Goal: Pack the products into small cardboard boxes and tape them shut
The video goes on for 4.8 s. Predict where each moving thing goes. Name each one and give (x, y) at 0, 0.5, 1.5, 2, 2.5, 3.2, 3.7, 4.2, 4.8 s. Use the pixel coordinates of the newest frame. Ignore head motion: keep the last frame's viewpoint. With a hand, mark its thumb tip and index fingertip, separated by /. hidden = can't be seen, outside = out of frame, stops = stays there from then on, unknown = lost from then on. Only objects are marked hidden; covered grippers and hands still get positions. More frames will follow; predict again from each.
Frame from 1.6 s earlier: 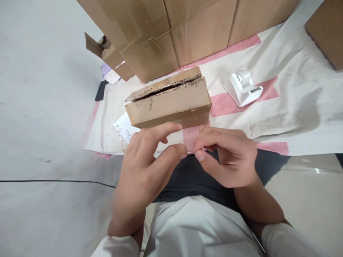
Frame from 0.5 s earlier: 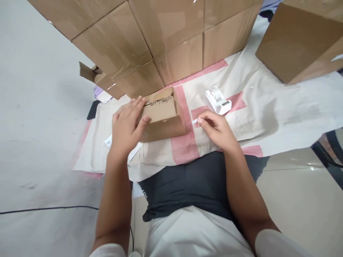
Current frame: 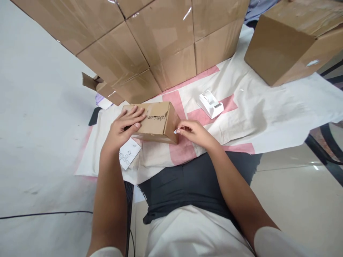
small cardboard box with worn seam: (153, 123) (152, 125) (151, 126) (223, 90) (270, 35) (260, 32) stops
small white label sticker: (176, 131) (177, 129) hidden hidden hidden (255, 47) stops
small cardboard box with notched flaps: (105, 89) (105, 89) (105, 89) (105, 89) (105, 89) (96, 82) (93, 78) (81, 71) (158, 117)
purple tissue pack: (103, 101) (103, 101) (103, 101) (103, 101) (103, 101) (101, 97) hidden hidden (112, 96)
left hand: (142, 123)/(146, 114) (142, 125)/(147, 115) (141, 127)/(149, 120) (122, 141)/(119, 128) (136, 138)/(135, 129) (101, 98)/(101, 99) unknown
right hand: (176, 131)/(179, 133) (176, 128)/(178, 130) (171, 147)/(175, 109) (227, 122)/(279, 87) (249, 63)/(303, 36) (97, 101)/(95, 84) (96, 95)/(102, 97) (99, 101)/(87, 97) (175, 134)/(161, 106)

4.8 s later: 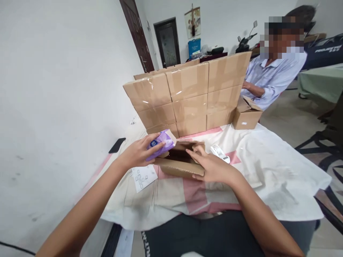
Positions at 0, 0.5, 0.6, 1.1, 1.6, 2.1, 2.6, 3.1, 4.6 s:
small cardboard box with notched flaps: (181, 160) (183, 164) (182, 165) (192, 157) (188, 157) (190, 156) (194, 151) (197, 148) (198, 145)
purple tissue pack: (162, 143) (181, 154) (181, 154) (182, 142) (185, 144) (187, 154) (188, 144) (189, 137) (192, 138)
left hand: (156, 154)/(166, 145) (168, 165)/(186, 145) (170, 162)/(185, 142) (172, 150)/(183, 141) (172, 154)/(179, 157) (176, 153)/(192, 152) (174, 142)/(187, 140) (173, 137)/(182, 130) (192, 136)/(183, 128)
right hand: (195, 176)/(186, 152) (201, 164)/(206, 152) (201, 164)/(206, 153) (202, 163)/(209, 155) (202, 165)/(208, 157) (204, 161)/(209, 155) (203, 160)/(209, 153) (205, 155)/(213, 150) (209, 150)/(211, 149)

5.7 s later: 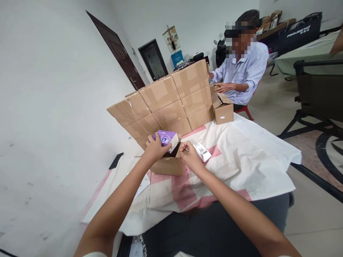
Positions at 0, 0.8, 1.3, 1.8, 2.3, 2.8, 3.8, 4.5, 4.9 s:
small cardboard box with notched flaps: (168, 161) (169, 162) (170, 162) (169, 161) (169, 158) (167, 159) (168, 157) (172, 155) (172, 155)
purple tissue pack: (167, 140) (163, 148) (164, 147) (164, 146) (168, 144) (171, 150) hidden hidden hidden
strip of clear tape: hidden hidden hidden hidden hidden hidden hidden (201, 141) (205, 148)
left hand: (171, 144)/(156, 133) (171, 158)/(155, 146) unknown
right hand: (181, 153)/(183, 149) (181, 155)/(182, 151) (182, 155)/(182, 150) (182, 155)/(183, 150) (183, 154)/(183, 149) (183, 154)/(183, 150) (179, 151)/(179, 140) (199, 139)/(199, 138) (204, 145)/(205, 151)

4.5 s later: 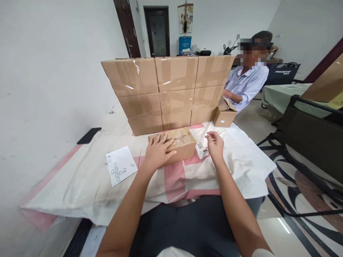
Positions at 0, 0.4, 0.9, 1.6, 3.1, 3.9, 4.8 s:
strip of clear tape: (205, 138) (204, 146) (202, 146) (204, 151) (205, 153) (204, 153) (206, 155)
right hand: (205, 137)/(204, 135) (204, 143)/(204, 149) (202, 145)/(204, 151) (203, 148)/(206, 151) (207, 154)/(218, 163) stops

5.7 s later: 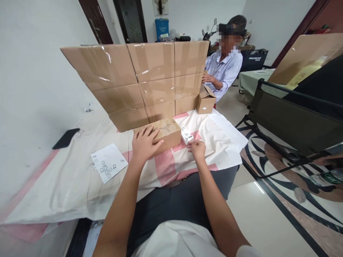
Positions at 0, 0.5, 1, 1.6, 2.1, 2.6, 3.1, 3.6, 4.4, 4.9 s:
strip of clear tape: (190, 143) (190, 144) (191, 144) (171, 157) (122, 143) (139, 130) (144, 132) (144, 131) (145, 128) (145, 128)
left hand: (161, 140)/(158, 130) (161, 140)/(159, 130) (161, 140)/(159, 131) (170, 152)/(171, 151) (120, 142)/(126, 144) (137, 129)/(137, 134) (140, 131)/(138, 131) (143, 131)/(138, 130) (145, 130)/(139, 127) (146, 130)/(138, 125)
right hand: (191, 143)/(189, 145) (189, 143)/(189, 145) (189, 144)/(190, 149) (173, 157)/(178, 169) (170, 155)/(175, 167) (152, 124)/(152, 122) (151, 128)/(150, 122) (153, 127)/(150, 123) stops

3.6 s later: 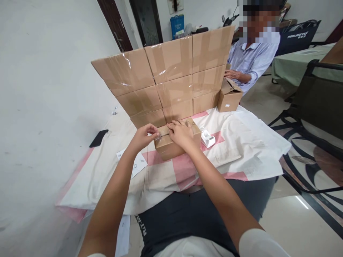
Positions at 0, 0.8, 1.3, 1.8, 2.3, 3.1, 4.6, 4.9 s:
left hand: (161, 134)/(157, 133) (163, 133)/(157, 130) (164, 134)/(156, 128) (161, 132)/(155, 127) (165, 136)/(158, 127) (166, 134)/(164, 128) (134, 166)/(135, 161) (135, 167)/(135, 167)
right hand: (170, 129)/(167, 126) (171, 129)/(168, 125) (171, 129)/(167, 126) (170, 129)/(167, 126) (170, 130)/(168, 126) (171, 130)/(168, 125) (220, 121)/(215, 122) (222, 123)/(217, 123)

